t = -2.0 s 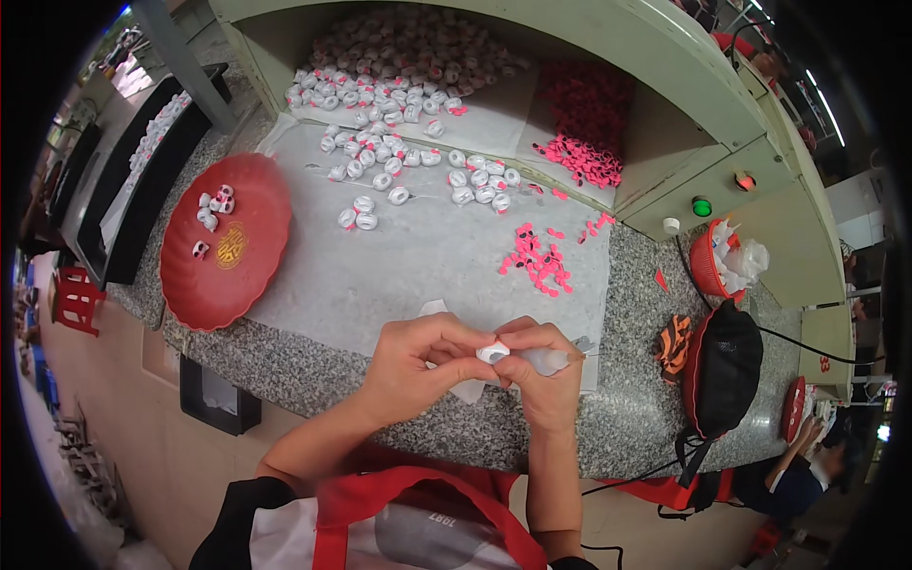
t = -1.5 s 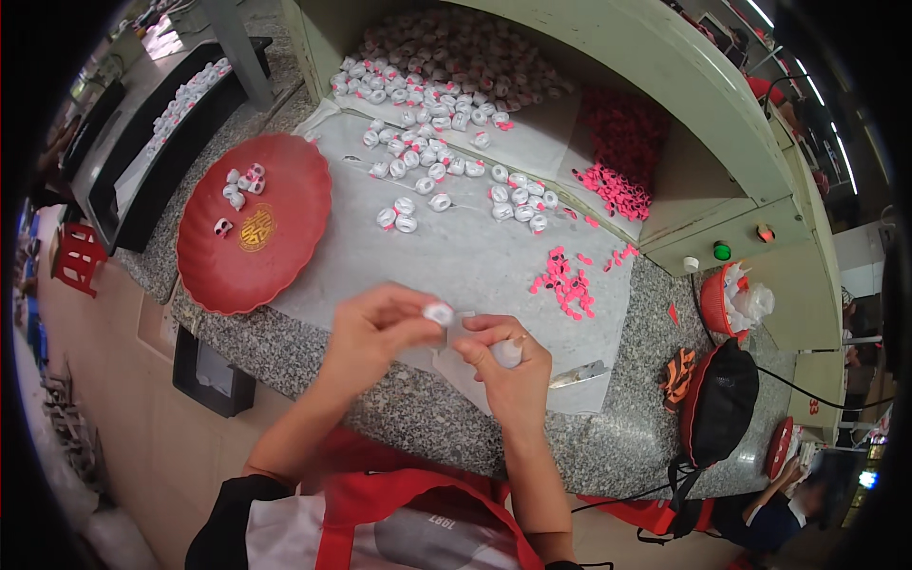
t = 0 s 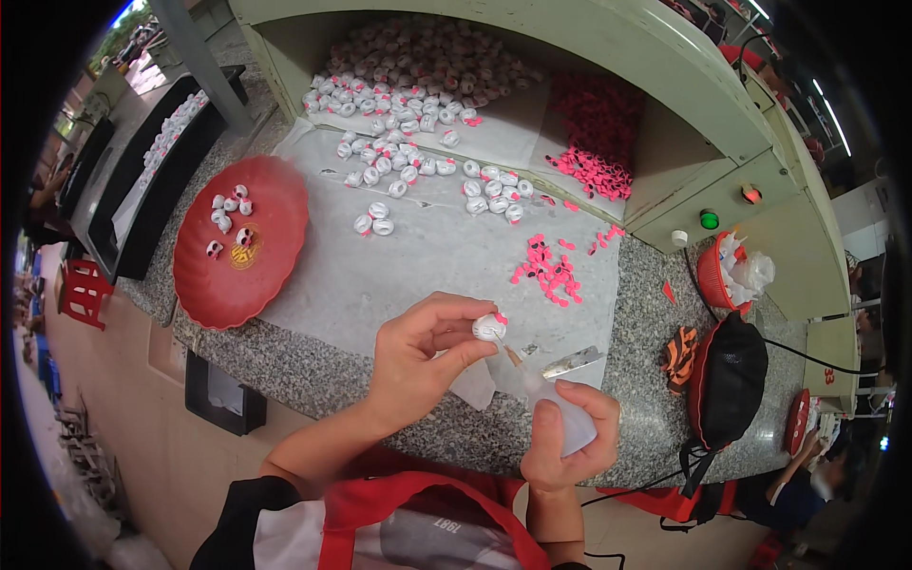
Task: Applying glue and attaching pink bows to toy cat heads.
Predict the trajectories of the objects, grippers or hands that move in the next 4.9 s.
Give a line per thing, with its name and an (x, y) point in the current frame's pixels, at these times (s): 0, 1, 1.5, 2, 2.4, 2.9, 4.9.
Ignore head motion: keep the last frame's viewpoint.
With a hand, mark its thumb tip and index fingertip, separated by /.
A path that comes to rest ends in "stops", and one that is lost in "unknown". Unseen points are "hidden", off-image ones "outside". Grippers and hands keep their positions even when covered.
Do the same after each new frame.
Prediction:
translucent glue bottle: (561, 416) (560, 419) (569, 427) (565, 420) (586, 310) (581, 341) (521, 352)
white toy cat head: (489, 328) (492, 335) (494, 335) (485, 332) (485, 331) (483, 326) (308, 231)
left hand: (486, 346)/(488, 308) (482, 350)/(492, 311) (480, 355)/(489, 310) (472, 353)/(484, 308) (475, 352)/(483, 311) (475, 347)/(480, 306) (325, 247)/(321, 222)
right hand: (542, 407)/(562, 389) (536, 399)/(561, 384) (542, 406)/(570, 390) (539, 402)/(563, 382) (570, 308)/(581, 297) (547, 326)/(549, 312) (471, 343)/(481, 327)

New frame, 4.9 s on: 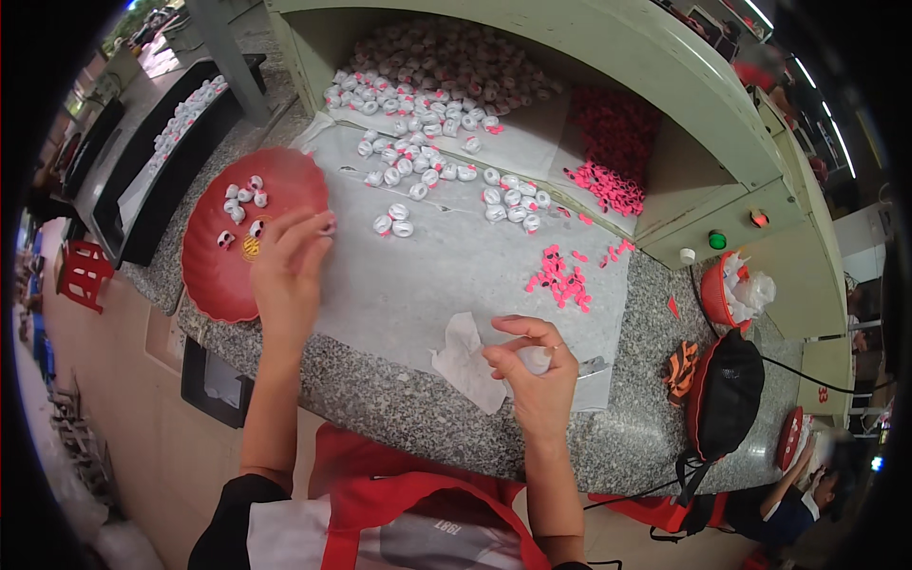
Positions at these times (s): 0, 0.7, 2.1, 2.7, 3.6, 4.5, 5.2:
translucent glue bottle: (533, 359) (561, 361) (567, 426) (587, 404) (515, 366) (572, 427) (576, 435)
white tissue: (467, 362) (467, 362) (467, 362) (467, 362) (464, 356) (480, 297) (480, 297)
white toy cat head: (326, 228) (279, 199) stops
white toy cat head: (402, 228) hidden (504, 339) (501, 333) (448, 326) (502, 341) (502, 340)
left hand: (341, 245)/(339, 220) (400, 242)/(408, 233) (498, 356)/(500, 319) (493, 354)/(493, 308) (440, 343)/(444, 310) (494, 361)/(497, 321) (490, 362)/(498, 315)
right hand: (484, 348)/(495, 333) (538, 369)/(568, 336) (547, 415)/(565, 394) (572, 399)/(575, 382) (473, 359)/(480, 349) (548, 421)/(579, 394) (553, 427)/(579, 402)

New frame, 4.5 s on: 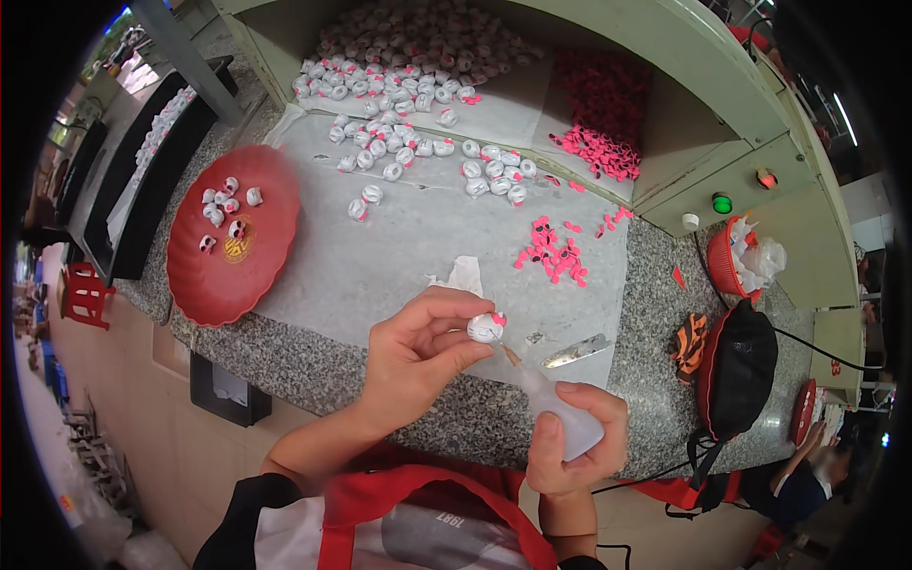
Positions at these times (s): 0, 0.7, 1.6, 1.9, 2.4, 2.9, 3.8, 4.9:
translucent glue bottle: (566, 420) (570, 429) (572, 436) (583, 410) (538, 264) (538, 265) (544, 367) (548, 361)
white toy cat head: (486, 328) (487, 326) (491, 336) (477, 325) (438, 313) (458, 313) (490, 334) (486, 362)
left hand: (480, 348)/(481, 305) (477, 349)/(483, 298) (475, 356)/(484, 305) (471, 349)/(481, 302) (436, 334)/(439, 290) (448, 333)/(451, 291) (478, 348)/(487, 316) (480, 375)/(476, 341)
right hand: (539, 414)/(572, 384) (544, 420)/(572, 393) (545, 425)/(571, 399) (569, 411)/(578, 385) (533, 264)/(542, 255) (532, 268)/(540, 259) (499, 349)/(508, 327) (501, 354)/(505, 343)

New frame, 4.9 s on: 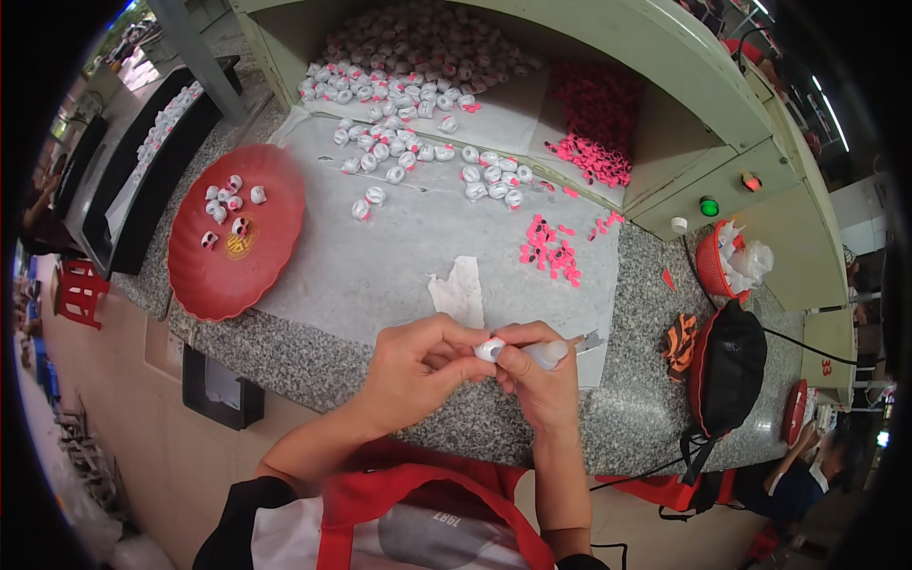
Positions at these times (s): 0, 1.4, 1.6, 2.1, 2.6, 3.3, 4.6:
translucent glue bottle: (544, 355) (567, 400) (558, 406) (560, 409) (567, 415) (567, 412) (547, 249)
white toy cat head: (490, 349) (227, 217) stops
white toy cat head: (361, 209) (485, 320) (480, 315) (490, 322) (485, 318) (488, 322) (461, 302)
left hand: (480, 369)/(477, 335) (474, 338)/(477, 302) (474, 336)/(474, 296) (480, 342)/(484, 303) (475, 341)/(477, 297) (477, 343)/(479, 301) (453, 320)/(454, 285)
right hand: (500, 348)/(503, 339) (554, 389)/(572, 365) (541, 393)/(561, 373) (538, 392)/(560, 373) (544, 397)/(566, 381) (549, 396)/(561, 380) (542, 249)/(553, 243)

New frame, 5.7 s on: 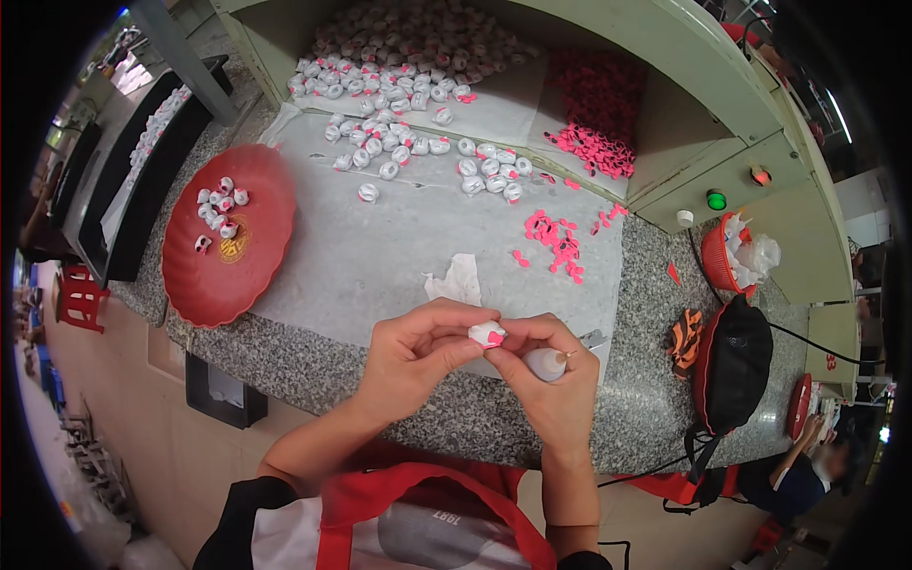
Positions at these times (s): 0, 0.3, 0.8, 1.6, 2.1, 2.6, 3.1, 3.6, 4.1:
translucent glue bottle: (546, 363) (544, 355) (544, 365) (508, 344) (527, 347) (550, 340) (548, 411) (550, 408) (556, 413)
white toy cat head: (486, 335) (485, 327) (483, 352) (449, 328) (280, 215) hidden hidden hidden hidden
white toy cat head: (368, 192) (368, 192) (368, 192) (368, 192) (368, 192) (461, 279) (461, 307) (474, 317) (476, 314)
left hand: (474, 347)/(487, 316) (476, 337)/(484, 310) (471, 364)/(472, 331) (441, 340)/(439, 315) (296, 232)/(293, 203) (450, 278)/(462, 246) (461, 326)/(459, 285) (470, 335)/(475, 295) (467, 332)/(476, 294)
right hand: (494, 351)/(505, 328) (495, 348)/(505, 321) (492, 362)/(499, 340) (458, 336)/(468, 317) (481, 343)/(503, 318) (534, 351)/(555, 316) (524, 398)/(552, 370) stops

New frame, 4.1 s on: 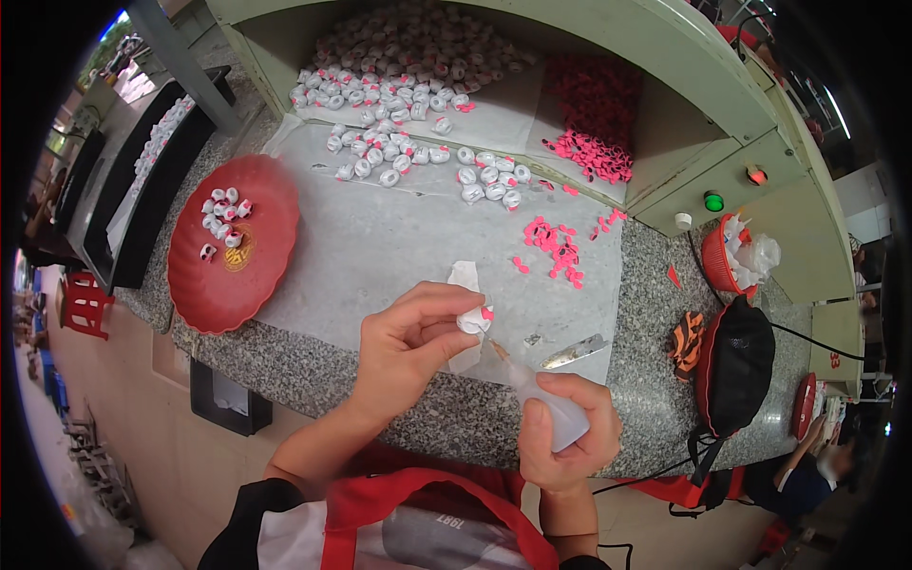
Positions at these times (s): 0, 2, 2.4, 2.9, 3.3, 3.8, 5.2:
translucent glue bottle: (554, 415) (565, 325) (540, 271) (556, 362) (546, 366) (547, 368) (550, 356)
white toy cat head: (475, 319) (461, 308) (445, 320) (496, 337) (489, 339) (504, 335) hidden
white toy cat head: (389, 177) (389, 177) (389, 177) (389, 177) (389, 177) (389, 177) (451, 265)
left hand: (467, 338)/(475, 300) (459, 333)/(463, 288) (443, 339)/(448, 298) (483, 350)/(498, 314) (476, 353)/(490, 321) (484, 332)/(492, 309) (433, 246)/(440, 227)
right hand: (528, 400)/(551, 377) (560, 328)/(563, 316) (531, 277)/(545, 268) (506, 358)/(522, 344) (493, 355)/(508, 337) (505, 350)/(521, 325) (522, 356)/(554, 322)

